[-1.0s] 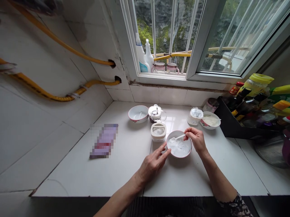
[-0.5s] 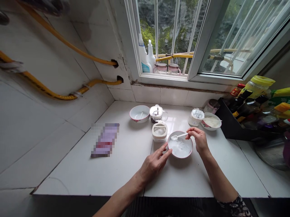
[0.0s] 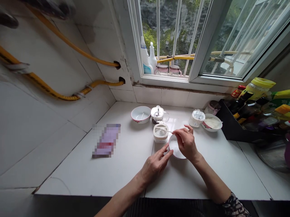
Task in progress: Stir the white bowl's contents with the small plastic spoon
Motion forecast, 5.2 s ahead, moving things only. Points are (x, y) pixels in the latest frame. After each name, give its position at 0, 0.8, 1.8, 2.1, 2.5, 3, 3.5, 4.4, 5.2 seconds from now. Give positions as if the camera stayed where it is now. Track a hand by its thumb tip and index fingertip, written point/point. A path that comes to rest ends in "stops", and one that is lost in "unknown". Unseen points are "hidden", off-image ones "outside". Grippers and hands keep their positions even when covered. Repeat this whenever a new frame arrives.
small white plastic spoon: (167, 131) (181, 140) (181, 138) (182, 137) (169, 128) (181, 135) (179, 139) (178, 131) (164, 128)
right hand: (176, 133)/(173, 135) (187, 136)/(185, 139) (188, 134)/(187, 135) (188, 133)/(188, 134) (179, 128)/(177, 129) (188, 132)/(186, 133) (185, 135)/(183, 137) (187, 127)/(186, 128) (174, 130)/(166, 132)

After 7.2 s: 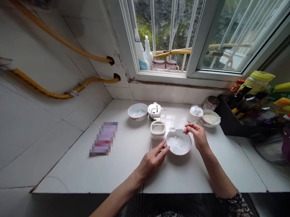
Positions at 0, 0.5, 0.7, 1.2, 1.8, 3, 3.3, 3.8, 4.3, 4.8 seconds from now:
small white plastic spoon: (178, 130) (168, 127) (176, 127) (179, 136) (180, 134) (178, 135) (177, 136) (179, 135) (166, 127) (181, 134)
right hand: (186, 126)/(185, 127) (177, 129)/(173, 130) (185, 126)/(183, 126) (184, 133)/(182, 137) (188, 130)/(186, 131) (184, 131)/(182, 134) (183, 132)/(180, 135) (186, 131)/(185, 131) (174, 127)/(172, 128) (188, 130)/(185, 132)

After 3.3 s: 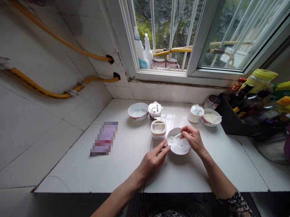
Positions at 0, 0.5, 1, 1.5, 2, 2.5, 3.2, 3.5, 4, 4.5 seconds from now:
small white plastic spoon: (177, 136) (180, 134) (166, 126) (181, 133) (179, 134) (180, 135) (179, 134) (177, 129) (174, 124) (181, 135)
right hand: (183, 132)/(181, 134) (187, 130)/(185, 131) (175, 127)/(172, 128) (189, 129)/(186, 131) (186, 131)/(183, 132) (186, 131)/(184, 133) (187, 129)/(185, 131) (185, 124)/(184, 125) (184, 125)/(182, 125) (187, 131)/(184, 133)

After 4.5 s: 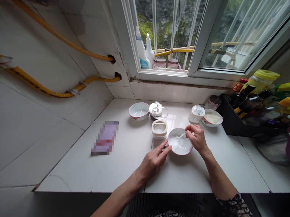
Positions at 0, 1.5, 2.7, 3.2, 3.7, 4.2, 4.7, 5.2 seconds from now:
small white plastic spoon: (182, 135) (182, 133) (181, 134) (180, 134) (179, 129) (168, 126) (180, 134) (181, 133)
right hand: (188, 131)/(185, 133) (189, 130)/(187, 130) (187, 131)/(184, 132) (188, 129)/(186, 130) (188, 125)/(187, 126) (179, 128)/(174, 129) (186, 130)/(183, 132) (188, 128)/(187, 129)

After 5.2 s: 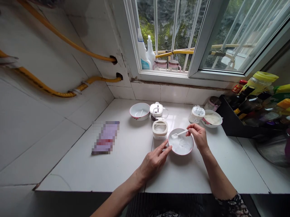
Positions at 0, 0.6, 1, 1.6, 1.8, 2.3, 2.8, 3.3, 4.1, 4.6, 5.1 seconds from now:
small white plastic spoon: (181, 133) (180, 135) (179, 136) (180, 134) (181, 134) (168, 126) (181, 133) (180, 134) (171, 125) (181, 132) (178, 136)
right hand: (189, 129)/(187, 130) (188, 131)/(186, 132) (187, 131)/(184, 134) (187, 130)/(186, 131) (188, 130)/(187, 130) (177, 127)/(175, 128) (189, 129)/(187, 130) (188, 130)/(186, 132) (179, 126)/(177, 126) (189, 128)/(187, 130) (184, 132)/(182, 134)

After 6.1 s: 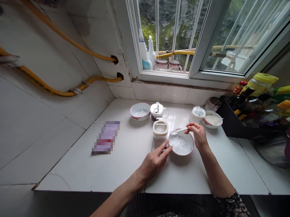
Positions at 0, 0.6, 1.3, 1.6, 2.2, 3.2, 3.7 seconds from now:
small white plastic spoon: (180, 130) (175, 126) (181, 137) (182, 135) (171, 125) (182, 135) (181, 136)
right hand: (188, 126)/(187, 127) (184, 128)/(181, 128) (187, 133)/(185, 135) (190, 130)/(188, 131) (180, 126)/(178, 126) (189, 131)/(186, 133) (187, 132)/(185, 134)

